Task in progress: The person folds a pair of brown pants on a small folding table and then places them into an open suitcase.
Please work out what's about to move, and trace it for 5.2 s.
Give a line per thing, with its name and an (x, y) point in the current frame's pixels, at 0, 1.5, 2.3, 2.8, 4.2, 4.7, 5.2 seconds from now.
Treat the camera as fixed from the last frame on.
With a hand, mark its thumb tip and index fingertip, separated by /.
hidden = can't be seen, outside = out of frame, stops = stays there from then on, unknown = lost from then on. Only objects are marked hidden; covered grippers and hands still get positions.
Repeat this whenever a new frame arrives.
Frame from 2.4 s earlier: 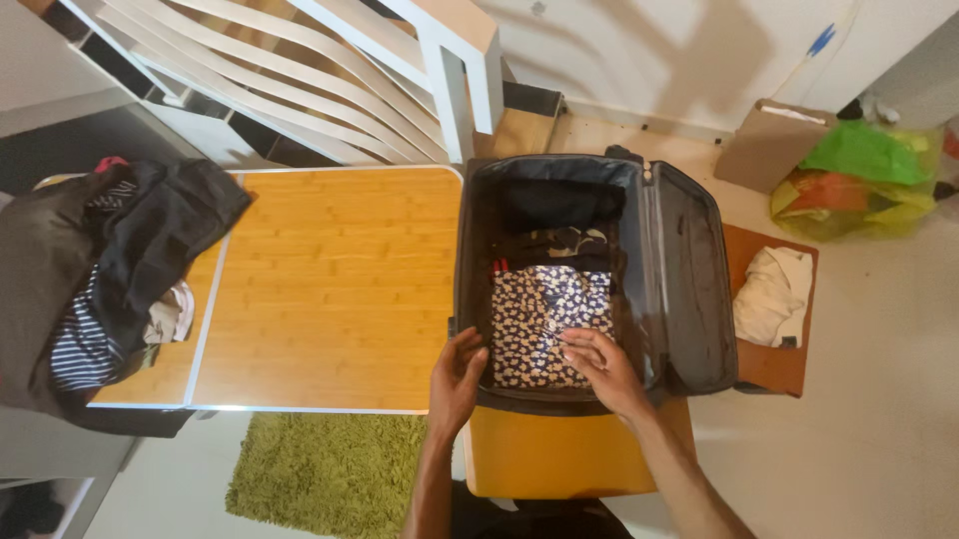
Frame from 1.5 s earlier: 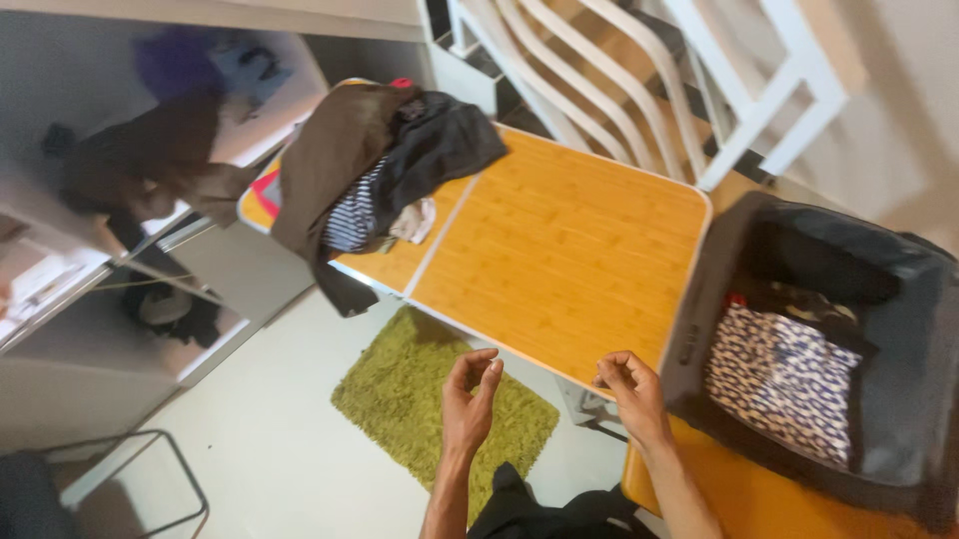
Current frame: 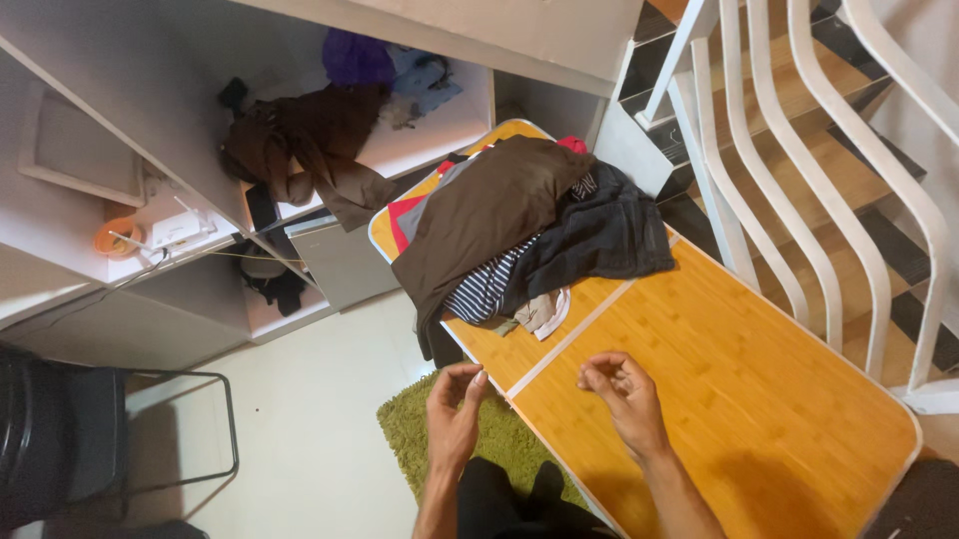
brown pants: (482, 210) (491, 214) (493, 193) (598, 205) (798, 466) (803, 468) (858, 405)
left hand: (482, 377)/(481, 373) (440, 216)/(439, 216) (432, 199)/(428, 191) (562, 187)/(541, 120) outside/(954, 399) (747, 406)/(743, 399) (841, 244)/(825, 256)
right hand: (588, 374)/(587, 365) (523, 156)/(530, 144) (544, 118)/(545, 113) (739, 105)/(742, 94) (936, 447)/(938, 435) outside outside

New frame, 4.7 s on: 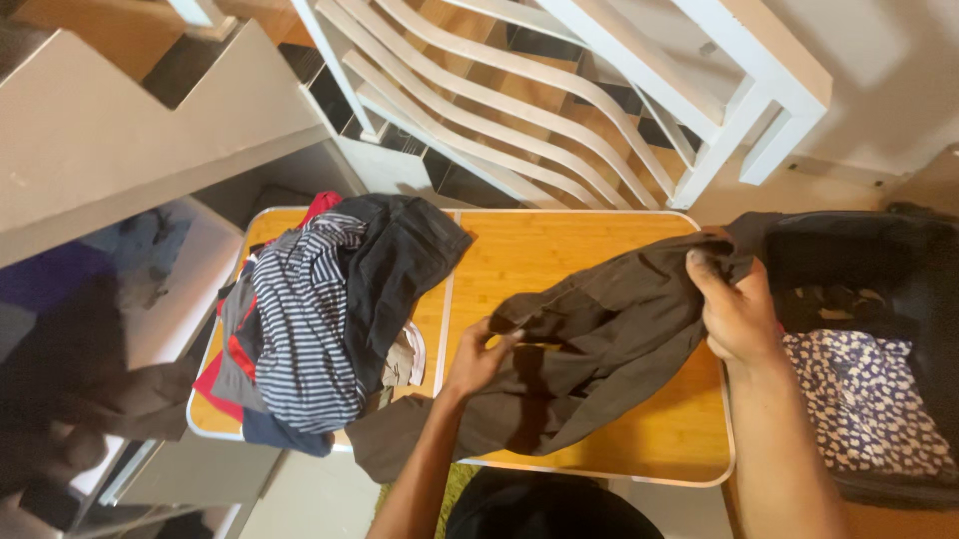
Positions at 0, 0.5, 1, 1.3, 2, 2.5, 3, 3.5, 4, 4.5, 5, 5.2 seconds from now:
brown pants: (584, 344) (555, 287) (552, 294) (564, 309) (552, 284) (553, 266) (544, 262) (526, 267) (562, 264) (541, 328) (521, 319) (519, 310)
left hand: (519, 334)/(519, 328) (434, 199)/(439, 212) (448, 241)/(444, 235) (543, 260)/(519, 178) (647, 143)/(630, 140) (633, 97)/(621, 93) (555, 81)/(545, 88) (388, 165)/(391, 168) (410, 241)/(419, 226) (422, 279)/(431, 274) (403, 282)/(415, 286) (391, 277)/(402, 278)
right hand: (694, 255)/(692, 239) (716, 178)/(708, 166) (680, 204)/(670, 190) (603, 228)/(590, 216) (579, 306)/(647, 264) (510, 331)/(518, 305) (506, 351)/(521, 329) (633, 305)/(644, 293) (696, 272)/(700, 220) (631, 354)/(650, 310) (666, 325)/(659, 299) (662, 298)/(661, 281)

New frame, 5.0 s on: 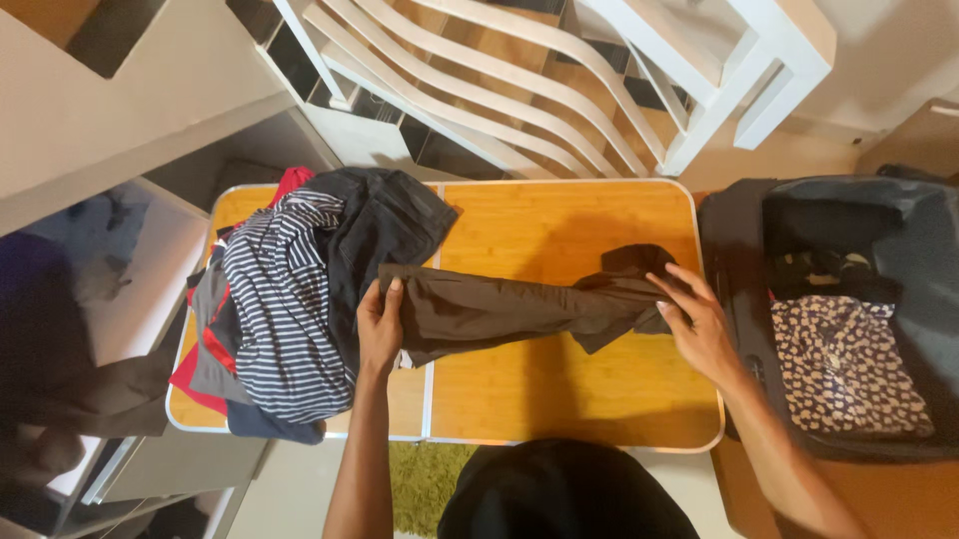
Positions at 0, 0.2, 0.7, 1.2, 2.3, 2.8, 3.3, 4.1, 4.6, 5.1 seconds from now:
brown pants: (517, 308) (515, 299) (483, 333) (489, 304) (431, 258) (453, 260) (466, 260) (477, 259) (491, 254) (510, 249)
left hand: (394, 281)/(406, 284) (380, 278)/(393, 277) (324, 296)/(332, 299) (312, 283)/(322, 294) (326, 239)/(309, 226) (529, 333)/(519, 320) (571, 344)/(568, 334) (612, 325)/(590, 302) (656, 310)/(644, 307) (655, 309)/(660, 268)
right hand: (665, 306)/(657, 280) (660, 278)/(657, 261) (686, 338)/(671, 296) (704, 307)/(695, 268) (569, 228)/(580, 207) (591, 340)/(599, 326) (615, 364)/(620, 350) (664, 363)/(670, 351) (655, 361)/(691, 315) (730, 295)/(750, 267)

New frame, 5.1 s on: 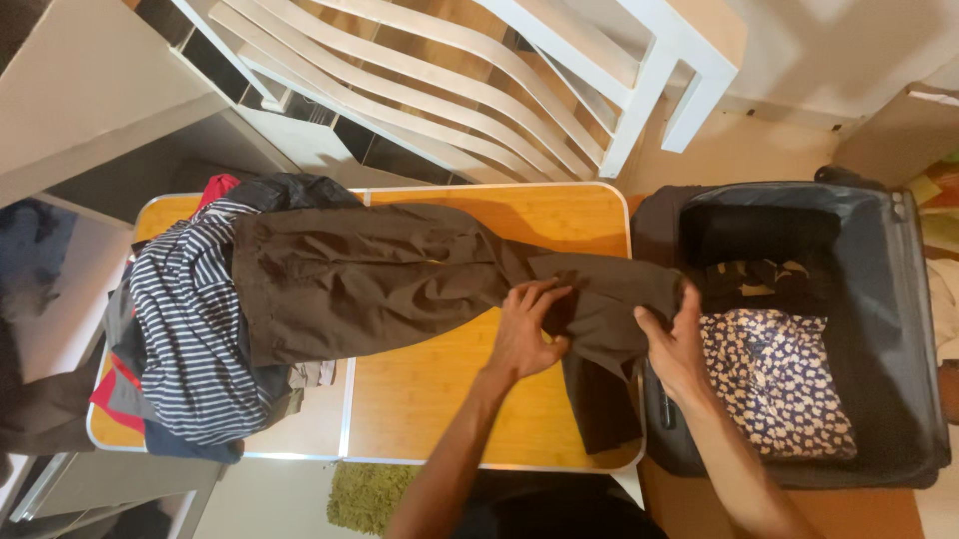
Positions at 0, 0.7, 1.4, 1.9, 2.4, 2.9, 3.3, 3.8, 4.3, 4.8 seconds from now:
brown pants: (412, 273) (412, 273) (402, 268) (398, 281) (391, 288) (373, 307) (346, 308) (364, 303) (353, 317) (355, 333)
left hand: (558, 331)/(562, 288) (535, 215)/(534, 208) (535, 251)/(525, 219) (434, 356)/(418, 339) (397, 357)/(397, 349) (380, 411)/(381, 398) (288, 393)/(276, 384) (268, 373)/(250, 364) (203, 381)/(203, 384) (187, 394)/(175, 389)
right hand: (640, 311)/(662, 279) (631, 282)/(621, 258) (605, 255)/(637, 241) (546, 364)/(560, 341) (601, 337)/(599, 327) (600, 396)/(594, 378) (465, 408)/(466, 377) (426, 399)/(425, 388) (424, 406)/(425, 399) (395, 442)/(401, 413)

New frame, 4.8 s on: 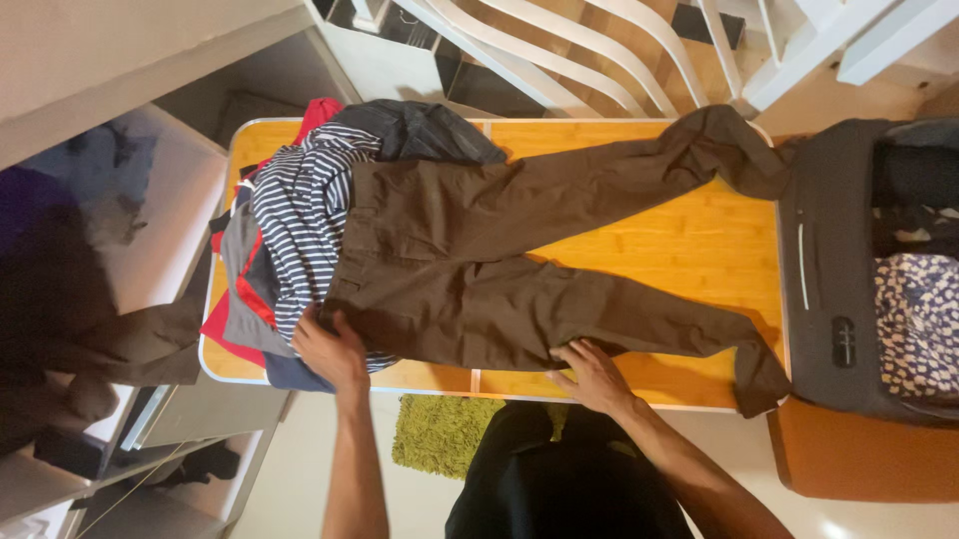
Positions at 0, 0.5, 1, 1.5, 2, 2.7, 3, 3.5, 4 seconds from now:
brown pants: (487, 266) (481, 267) (481, 267) (483, 260) (498, 259) (518, 266) (516, 263) (506, 264) (498, 270)
left hand: (339, 312)/(325, 307) (532, 344)/(514, 310) (548, 339)/(520, 299) (584, 343)/(559, 310) (624, 365)/(599, 323) (877, 349)/(861, 317) (863, 318)/(846, 310) (820, 287)/(812, 274) (702, 353)/(666, 306)
right hand: (550, 376)/(553, 348) (543, 348)/(542, 313) (651, 333)/(670, 300) (755, 375)/(778, 356) (782, 363)/(795, 346) (906, 321)/(886, 298) (934, 307)/(879, 302) (893, 328)/(905, 312) (850, 351)/(906, 325)

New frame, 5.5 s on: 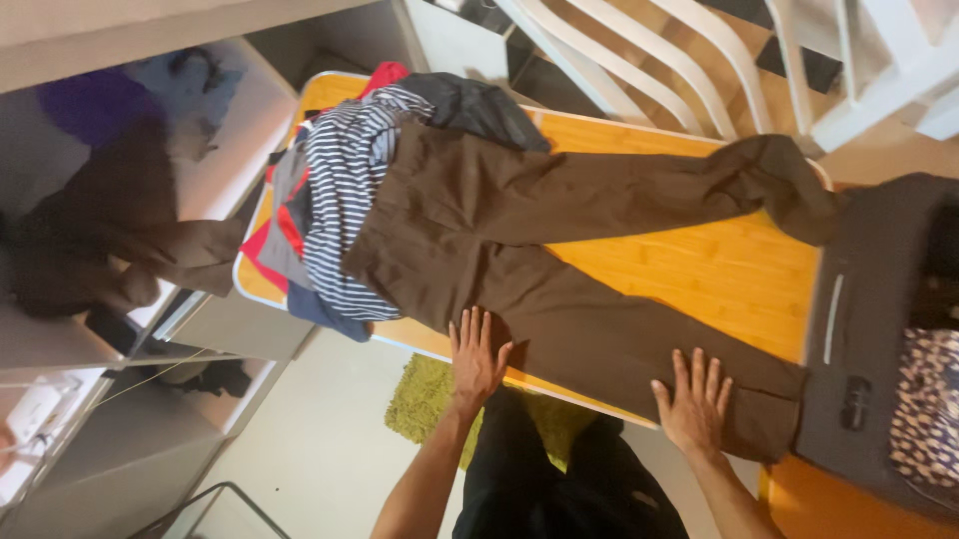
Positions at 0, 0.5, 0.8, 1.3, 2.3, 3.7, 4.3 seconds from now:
brown pants: (517, 252) (513, 245) (515, 238) (510, 242) (498, 232) stops
left hand: (510, 342)/(486, 308) (367, 252)/(334, 236) (368, 255)/(348, 248) (367, 252)/(356, 256) (375, 244)/(356, 221) (545, 313)/(540, 276) (630, 348)/(628, 307)
right hand: (656, 381)/(680, 350) (544, 302)/(562, 270) (441, 199)/(447, 168) (425, 145)/(435, 129) (391, 247)/(391, 206) (711, 366)/(750, 353) (729, 375)/(768, 355)

